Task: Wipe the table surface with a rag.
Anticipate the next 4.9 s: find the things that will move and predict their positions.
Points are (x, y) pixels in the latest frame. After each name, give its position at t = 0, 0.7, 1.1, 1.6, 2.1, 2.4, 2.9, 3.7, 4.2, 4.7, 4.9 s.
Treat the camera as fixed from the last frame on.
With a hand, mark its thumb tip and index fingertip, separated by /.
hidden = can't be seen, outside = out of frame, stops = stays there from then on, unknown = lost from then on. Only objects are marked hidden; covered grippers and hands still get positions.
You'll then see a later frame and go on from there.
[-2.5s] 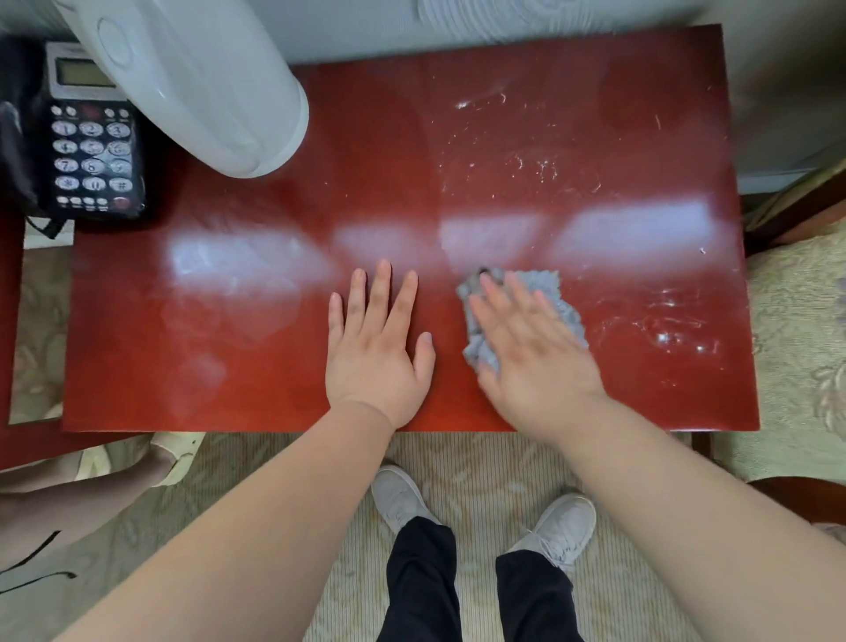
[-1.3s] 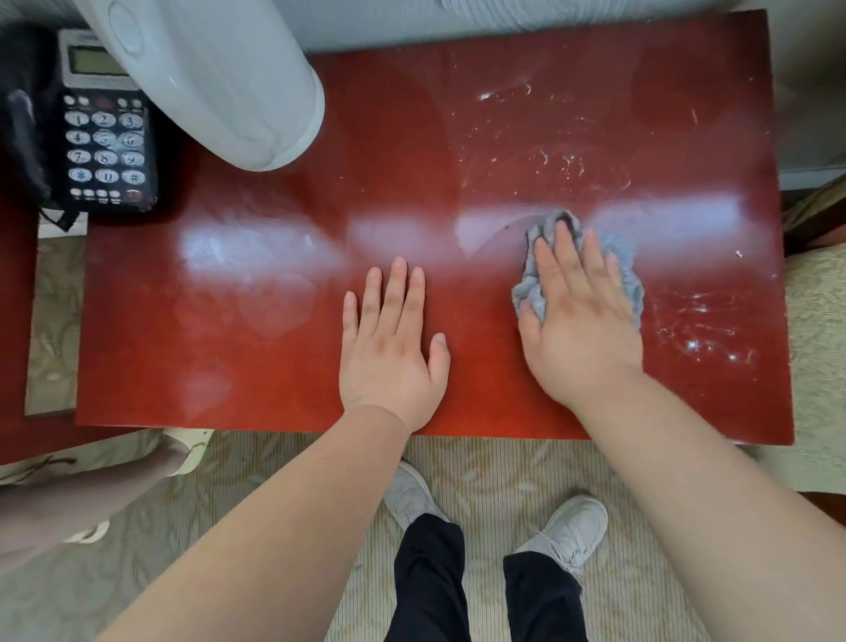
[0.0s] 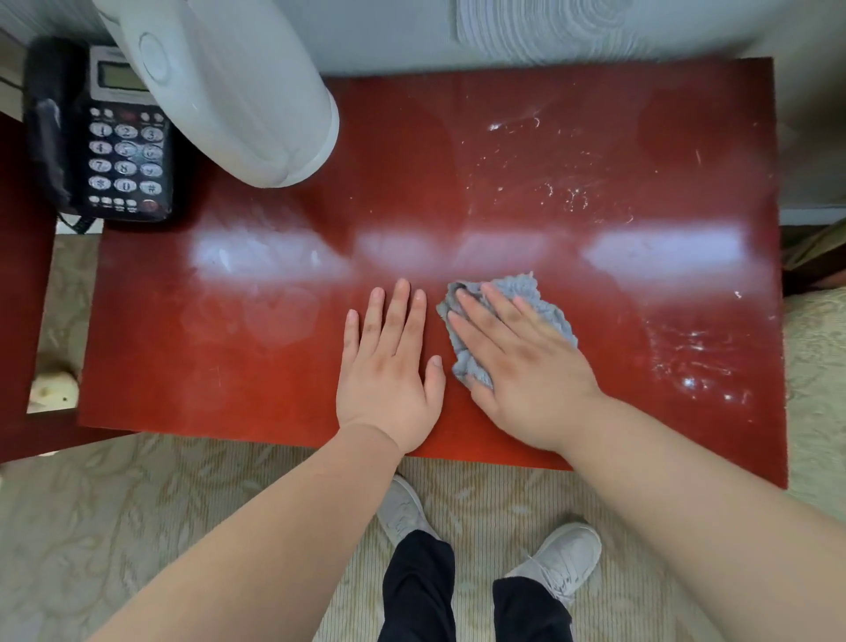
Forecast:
grey cleaning rag: (506, 328) (516, 215) (470, 286) (444, 260) (457, 191) (384, 221) (400, 200) (415, 213) (410, 209) (444, 236) (429, 204)
left hand: (428, 355)/(411, 294) (429, 356)/(412, 295) (432, 357)/(406, 295) (436, 362)/(405, 300) (435, 363)/(378, 301) stops
right hand: (469, 372)/(462, 309) (469, 248)/(478, 192) (437, 325)/(425, 268) (409, 292)/(399, 242) (415, 216)/(427, 169) (354, 254)/(342, 206) (357, 237)/(354, 194) (373, 250)/(367, 207) (368, 246)/(363, 201) (404, 275)/(399, 229) (388, 247)/(383, 191)

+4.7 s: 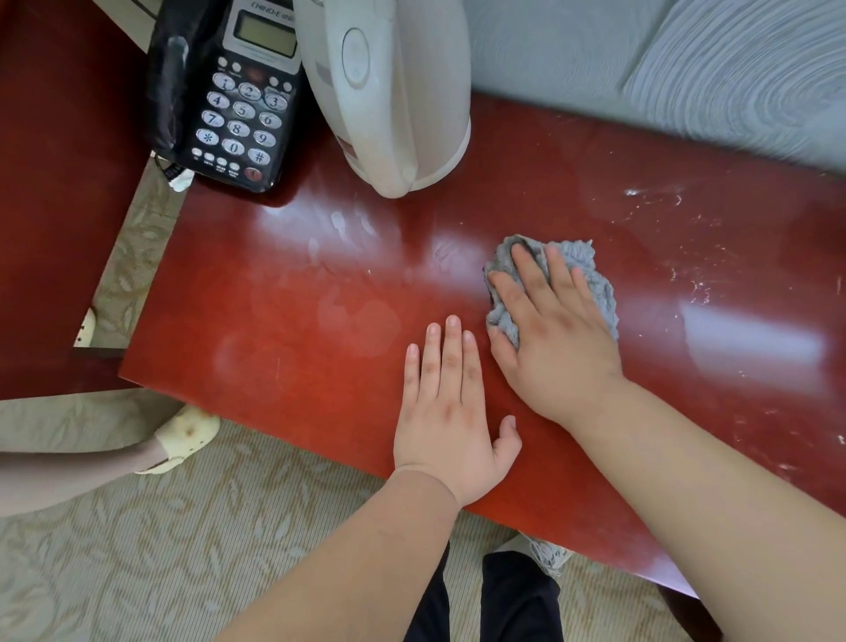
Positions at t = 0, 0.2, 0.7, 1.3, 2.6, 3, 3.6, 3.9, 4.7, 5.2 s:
grey cleaning rag: (551, 293) (545, 254) (611, 375) (611, 364) (611, 219) (613, 199) (651, 170) (584, 148) (679, 179) (651, 169)
left hand: (502, 416)/(459, 336) (501, 415)/(458, 335) (502, 412)/(464, 332) (518, 301)/(501, 253) (535, 255)/(504, 182) stops
right hand: (498, 319)/(502, 269) (489, 286)/(497, 226) (552, 398)/(571, 335) (551, 388)/(571, 326) (562, 252)/(563, 198) (559, 226)/(568, 172) (596, 185)/(611, 139) (530, 157)/(542, 105) (619, 195)/(647, 145) (594, 182)/(621, 134)

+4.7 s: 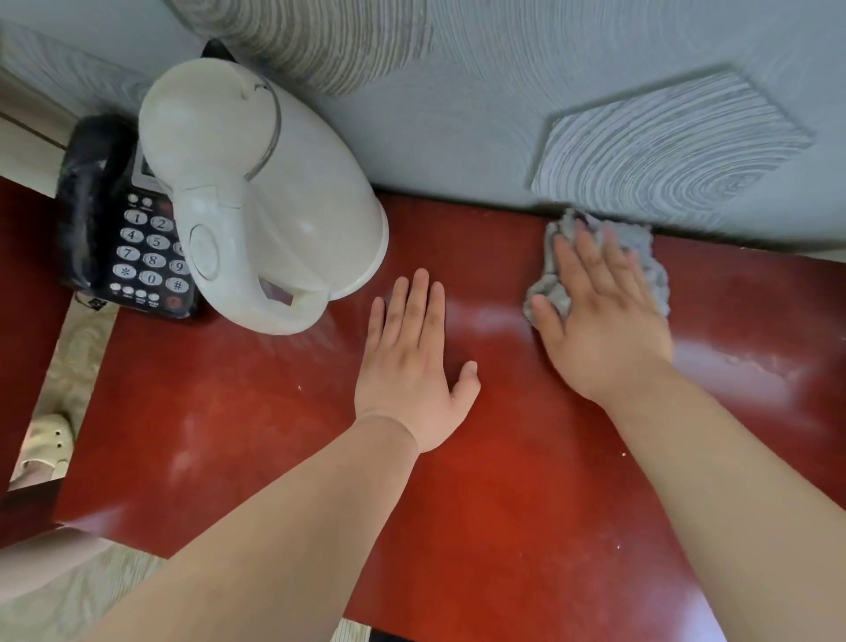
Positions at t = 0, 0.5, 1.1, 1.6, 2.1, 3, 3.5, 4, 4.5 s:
grey cleaning rag: (598, 273) (569, 263) (532, 260) (545, 304) (597, 352) (682, 327) (791, 305) (785, 301) (823, 310)
left hand: (466, 358)/(430, 285) (466, 357)/(430, 283) (466, 359)/(426, 284) (465, 361)/(441, 287) (466, 359)/(442, 284) (588, 302)/(579, 243) (589, 305)/(576, 244) (587, 307)/(573, 243) (586, 307)/(568, 239)
right hand: (539, 293)/(564, 235) (513, 283)/(537, 226) (475, 279)/(497, 226) (491, 326)/(513, 267) (540, 370)/(568, 310) (614, 346)/(628, 280) (721, 296)/(759, 244) (723, 295)/(754, 245) (762, 317)/(782, 264)

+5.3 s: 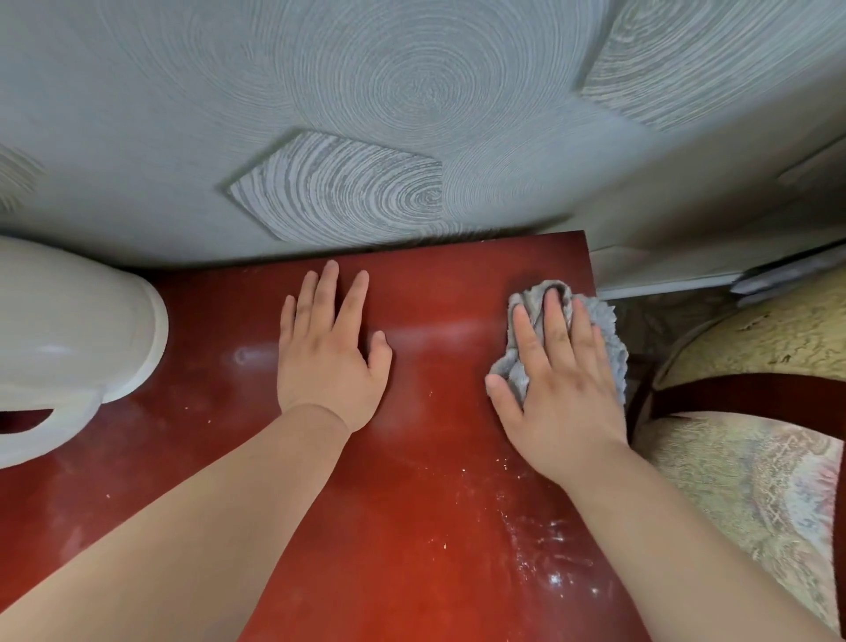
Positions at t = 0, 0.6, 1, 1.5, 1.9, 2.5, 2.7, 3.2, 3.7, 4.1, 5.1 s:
grey cleaning rag: (559, 348) (549, 360) (483, 371) (497, 353) (511, 325) (482, 380) (513, 319) (489, 357) (442, 494) (456, 512) (526, 474)
left hand: (372, 331)/(354, 272) (372, 331)/(354, 272) (373, 332)/(355, 273) (373, 332)/(355, 273) (373, 332)/(354, 273) (375, 335)/(358, 276) (372, 335)/(357, 280) (365, 344)/(368, 295) (342, 460)/(332, 395) stops
right hand: (497, 369)/(527, 305) (481, 392)/(503, 322) (425, 406)/(430, 339) (447, 374)/(452, 314) (448, 346)/(471, 282) (420, 410)/(441, 338) (450, 340)/(484, 279) (429, 378)/(449, 315) (397, 539)/(396, 463) (397, 542)/(416, 466) (456, 493)/(501, 422)

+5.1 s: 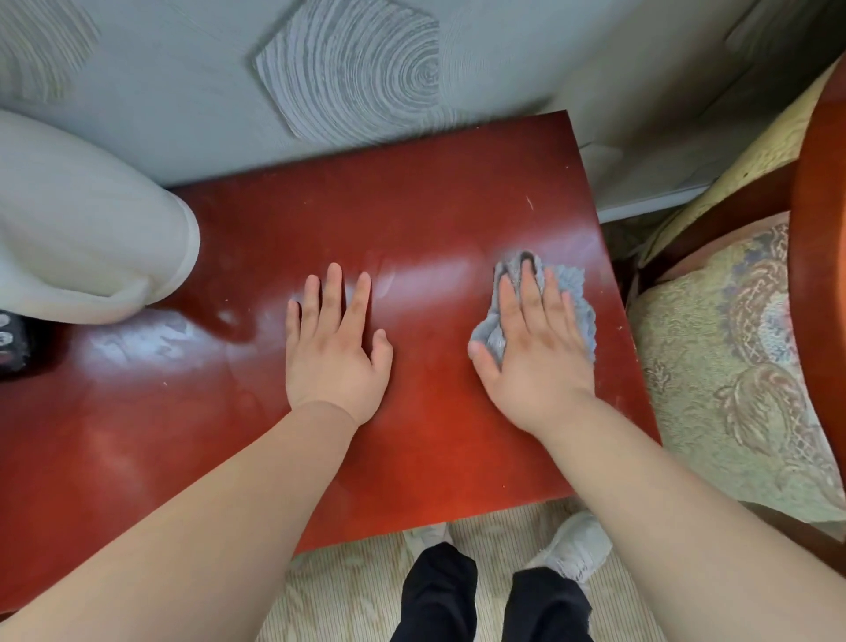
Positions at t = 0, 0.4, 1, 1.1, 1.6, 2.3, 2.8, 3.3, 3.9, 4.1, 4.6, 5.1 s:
grey cleaning rag: (535, 314) (535, 381) (577, 345) (584, 284) (580, 316) (566, 232) (562, 226) (566, 314) (575, 303) (564, 223) (602, 350) (582, 447)
left hand: (374, 330)/(356, 275) (369, 324)/(360, 277) (465, 339)/(439, 282) stops
right hand: (476, 340)/(509, 278) (486, 419)/(502, 344) (522, 380)/(540, 309) (530, 318)/(559, 252) (523, 348)/(545, 280) (520, 263)/(548, 205) (512, 260)/(530, 197) (508, 355)/(531, 282) (516, 339)/(544, 272) (517, 262)/(543, 199) (559, 371)/(591, 316) (528, 480)/(549, 414)

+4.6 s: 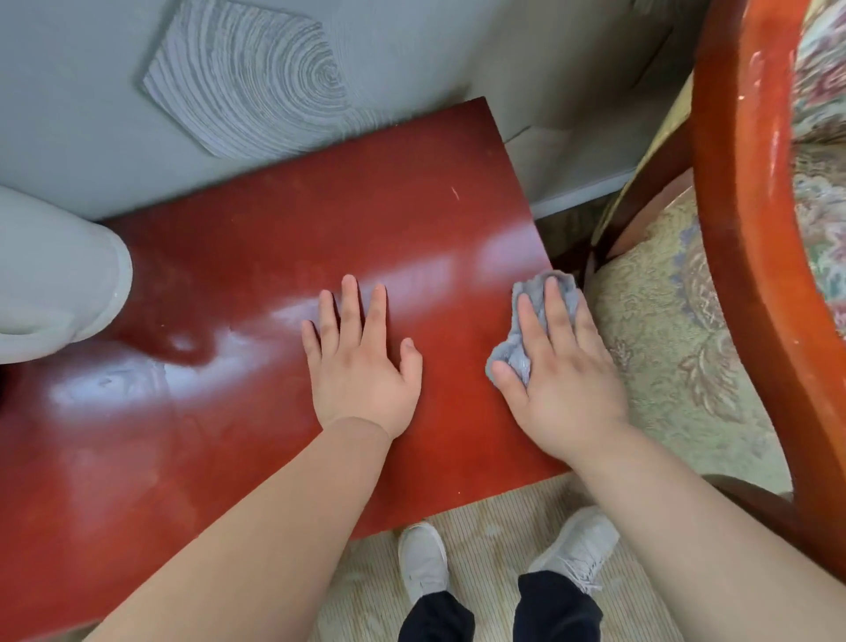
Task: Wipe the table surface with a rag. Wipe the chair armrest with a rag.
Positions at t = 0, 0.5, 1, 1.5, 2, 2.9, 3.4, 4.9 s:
grey cleaning rag: (542, 332) (531, 434) (480, 452) (442, 456) (521, 423) (600, 427) outside outside
left hand: (402, 340)/(372, 286) (403, 339)/(372, 284) (401, 352)/(380, 297) (370, 454)/(363, 392) (367, 453)/(362, 391) (367, 458)/(361, 393) (424, 444)/(407, 388) (579, 398)/(559, 334)
right hand: (500, 359)/(530, 299) (479, 474)/(496, 404) (429, 492)/(442, 423) (393, 495)/(402, 425) (469, 445)/(502, 385) (586, 436)/(619, 389) outside/(776, 574) outside

